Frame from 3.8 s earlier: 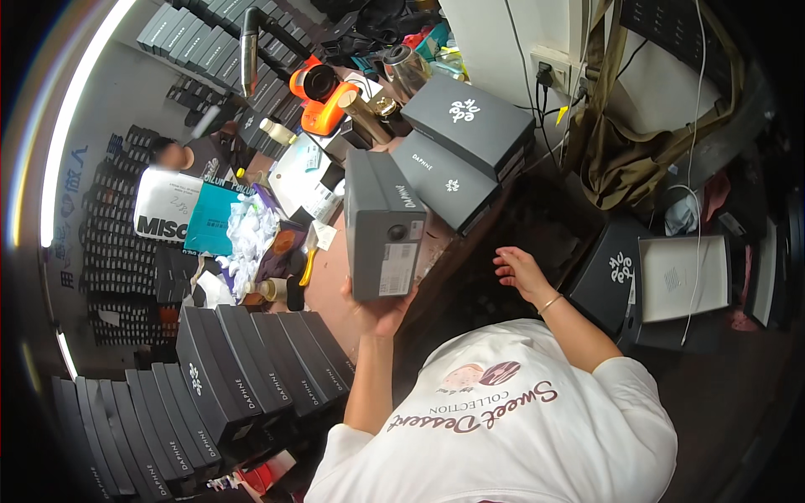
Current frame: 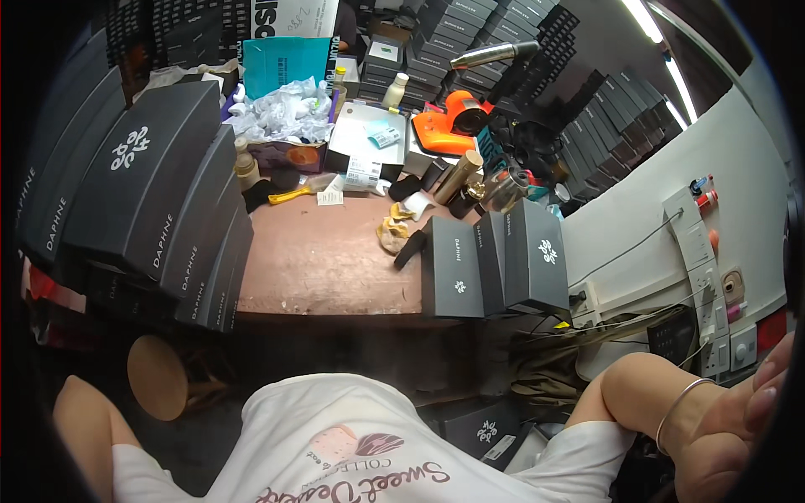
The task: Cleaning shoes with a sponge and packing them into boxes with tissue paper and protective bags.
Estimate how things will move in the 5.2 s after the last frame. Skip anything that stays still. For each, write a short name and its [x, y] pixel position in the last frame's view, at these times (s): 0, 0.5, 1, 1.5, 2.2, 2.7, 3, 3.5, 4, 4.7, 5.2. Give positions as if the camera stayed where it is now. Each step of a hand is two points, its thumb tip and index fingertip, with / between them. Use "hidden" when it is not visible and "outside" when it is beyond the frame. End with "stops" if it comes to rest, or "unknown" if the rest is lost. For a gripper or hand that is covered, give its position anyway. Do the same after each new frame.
gray shoebox base with white interior: [170, 239] [170, 239] [170, 239] [156, 252] [344, 317] [347, 283] [363, 201] stops
gray shoebox lid with white logo: [141, 170] [141, 170] [141, 170] [143, 154] [339, 254] [344, 234] [287, 205] [280, 232] stops
cream high-heeled shoe: hidden hidden hidden hidden hidden hidden [363, 241] [369, 231] [331, 233] [398, 211] [384, 218]
white translucent protective bag: hidden hidden hidden hidden hidden hidden [363, 239] [368, 240] [331, 265] [353, 219] [304, 211]

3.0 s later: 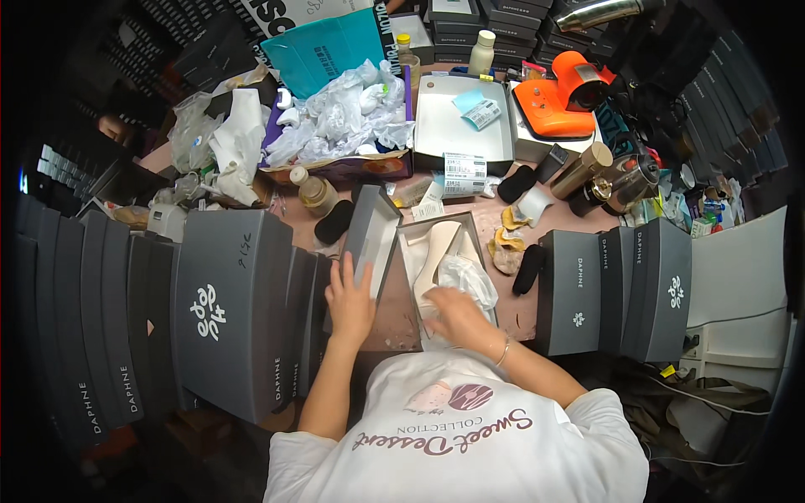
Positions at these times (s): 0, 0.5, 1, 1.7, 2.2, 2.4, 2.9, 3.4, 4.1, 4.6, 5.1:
gray shoebox lid with white logo: [372, 245] [370, 275] stops
cream high-heeled shoe: [468, 287] [474, 277] [429, 285] [509, 258] [491, 267] [438, 286] [402, 289] [405, 283] [426, 285] [414, 276] [429, 288]
white translucent protective bag: [468, 284] [474, 288] [435, 323] [456, 269] [400, 255] [389, 223] stops
crumpled tissue paper wad: hidden hidden hidden hidden [506, 256] [506, 256] [455, 250] [472, 244] [472, 244] [473, 246] [427, 261]
cream cardboard shoe insert: hidden hidden hidden hidden [414, 312] [414, 312] [414, 312] [417, 279] [422, 273] [413, 257] hidden
left hand: [377, 295]/[370, 264] [428, 284]/[420, 268] [407, 296]/[428, 294] [369, 270]/[385, 267] [401, 293]/[391, 280] [425, 254]/[463, 265] [372, 269]/[419, 273] [375, 267]/[419, 267] [398, 270]/[430, 270] [386, 259]/[430, 262] [416, 268]/[444, 274]
right hand: [429, 321]/[427, 295] [491, 312]/[488, 302] [507, 300]/[503, 267] [536, 248]/[537, 240] [525, 225]/[528, 211] [455, 234]/[463, 216] [450, 275]/[459, 243] [431, 285]/[434, 285] [425, 302]/[428, 296] [471, 250]/[477, 230] [427, 282]/[427, 266]

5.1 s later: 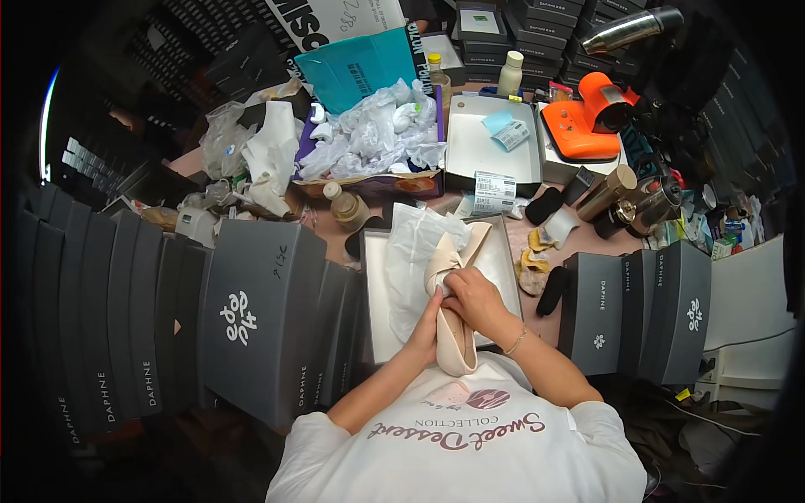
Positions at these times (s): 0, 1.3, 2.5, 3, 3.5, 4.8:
cream high-heeled shoe: [450, 308] [427, 305] [405, 291] [400, 294] [420, 261] [406, 300]
cream high-heeled shoe: [474, 244] [474, 244] [474, 244] [462, 273] [427, 326] [488, 293]
crumpled tissue paper wad: [449, 282] [423, 280] hidden hidden hidden hidden
left hand: [438, 288]/[465, 294] [407, 292]/[442, 291] [407, 294]/[417, 290] [404, 296]/[416, 298] [419, 288]/[462, 324] [390, 296]/[398, 288]

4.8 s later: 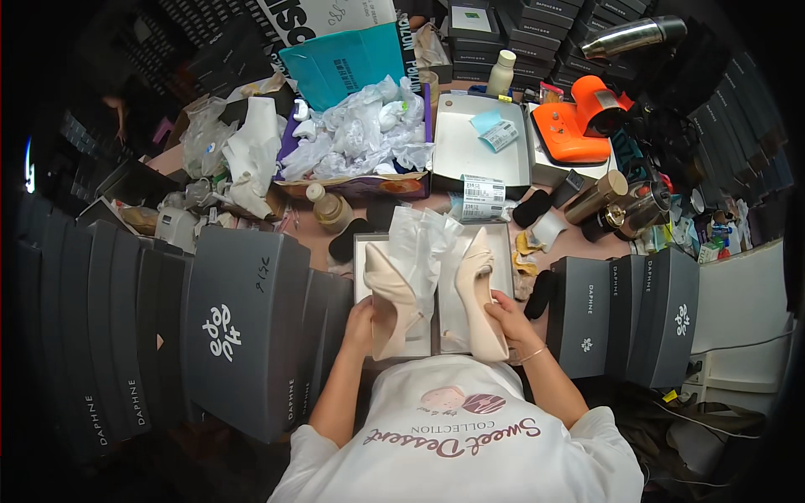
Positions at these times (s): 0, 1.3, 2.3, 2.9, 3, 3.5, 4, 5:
cream high-heeled shoe: [394, 302] [415, 301] [416, 351] [412, 347] [418, 343] [399, 328] [401, 319] [388, 326]
cream high-heeled shoe: [478, 296] [382, 270] stops
yellowish cleaning sponge: [526, 268] [526, 268] [432, 344] [429, 313] [451, 274] [404, 230] [321, 186] [317, 193]
left hand: [378, 298]/[385, 289] [377, 250]/[420, 235] [405, 294]/[426, 283] [390, 292]/[411, 279] [404, 291]/[429, 275] [370, 283]/[398, 280] [374, 285]/[401, 276] [354, 290]/[384, 272]
right hand: [483, 305]/[478, 296] [406, 337]/[403, 343] [446, 328]/[445, 323] [436, 317]/[437, 311] [457, 266]/[455, 268] [398, 225]/[389, 218] [325, 201]/[311, 186] [321, 203]/[310, 189]

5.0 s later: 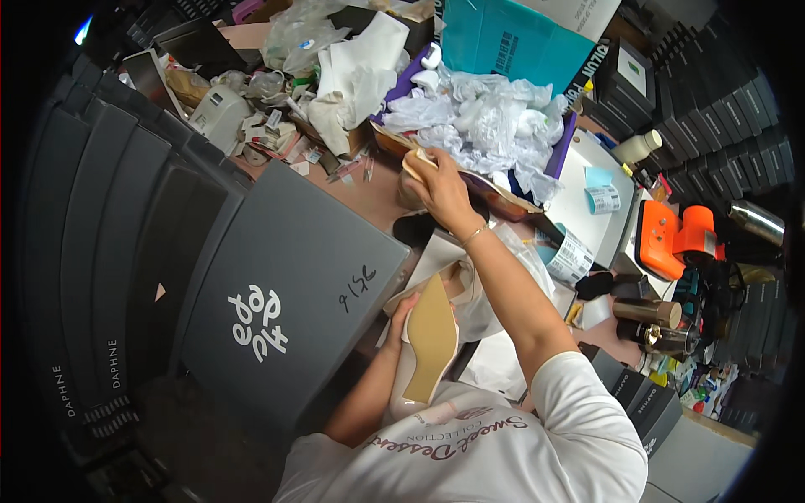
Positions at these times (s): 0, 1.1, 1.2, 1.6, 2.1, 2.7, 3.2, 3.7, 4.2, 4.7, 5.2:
cream high-heeled shoe: [426, 342] [476, 392] [478, 393] [475, 384] [465, 383] [470, 391] [483, 396] [474, 378] [566, 353] [591, 377] [591, 377]
cream high-heeled shoe: [447, 283] [447, 283] [447, 283] [447, 283] [447, 283] [447, 283] [447, 283] [447, 283] [453, 278] [479, 372] [488, 393]
yellowish cleaning sponge: [416, 165] [491, 395] [522, 354] [482, 393] [475, 386] [533, 358] [492, 404] [466, 365] [553, 346] [543, 355] [535, 344]
left hand: [410, 292]/[445, 284] [478, 329]/[501, 320] [483, 331]/[503, 322] [476, 314]/[500, 318] [465, 313]/[488, 308] [480, 318]/[500, 315] [482, 325]/[510, 330] [475, 309]/[498, 321] [439, 302]/[454, 245] [437, 339]/[485, 350] [473, 355]/[499, 368]
right hand: [416, 178]/[412, 157] [476, 392]/[487, 393] [493, 366]/[503, 368] [469, 396]/[479, 397] [467, 368]/[479, 368] [509, 360]/[518, 362] [492, 388]/[499, 386] [462, 364]/[473, 359] [544, 337]/[544, 337] [538, 332]/[532, 331] [475, 387]/[488, 390]

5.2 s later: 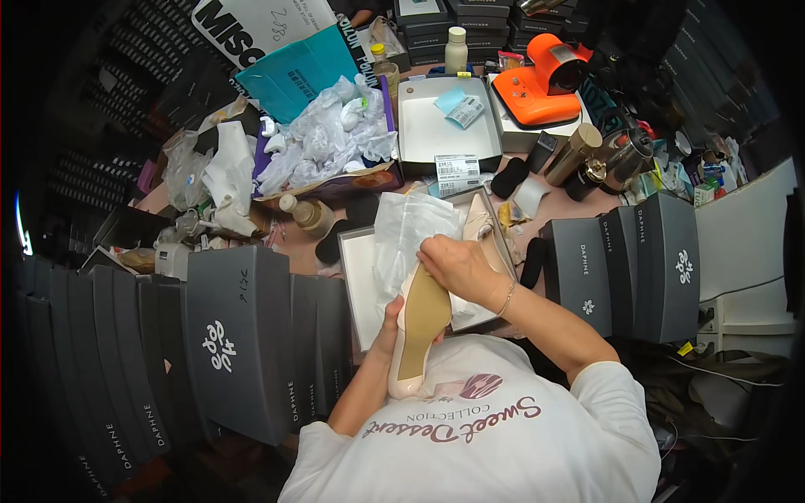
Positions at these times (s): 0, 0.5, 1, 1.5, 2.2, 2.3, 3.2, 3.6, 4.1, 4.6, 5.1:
cream high-heeled shoe: [485, 239] [485, 239] [485, 239] [485, 239] [482, 247] [479, 249] [430, 278] [431, 281] [460, 278] [476, 277] [454, 283]
cream high-heeled shoe: [420, 321] [413, 321] [413, 318] [427, 323] [387, 301] [389, 302] [379, 289] [379, 289] [379, 289] [388, 289] [399, 304]
yellowish cleaning sponge: [424, 255] [410, 251] [423, 307] [462, 221] [523, 223] stops
left hand: [391, 299]/[440, 300] [382, 290]/[433, 294] [379, 289]/[433, 284] [386, 301]/[446, 291] [392, 300]/[390, 281] [391, 300]/[389, 281] [453, 302]/[419, 259] [452, 301]/[420, 262] [384, 286]/[366, 271] [387, 304]/[384, 289] [411, 295]/[435, 279]
right hand: [416, 325]/[425, 320] [404, 291]/[412, 274] [431, 307]/[440, 304] [456, 232]/[465, 230] [486, 276]/[495, 264] [486, 282]/[495, 270] [451, 330]/[453, 308] [453, 329]/[453, 307] [474, 278]/[465, 273] [492, 266]/[475, 265] [479, 273]/[454, 270]

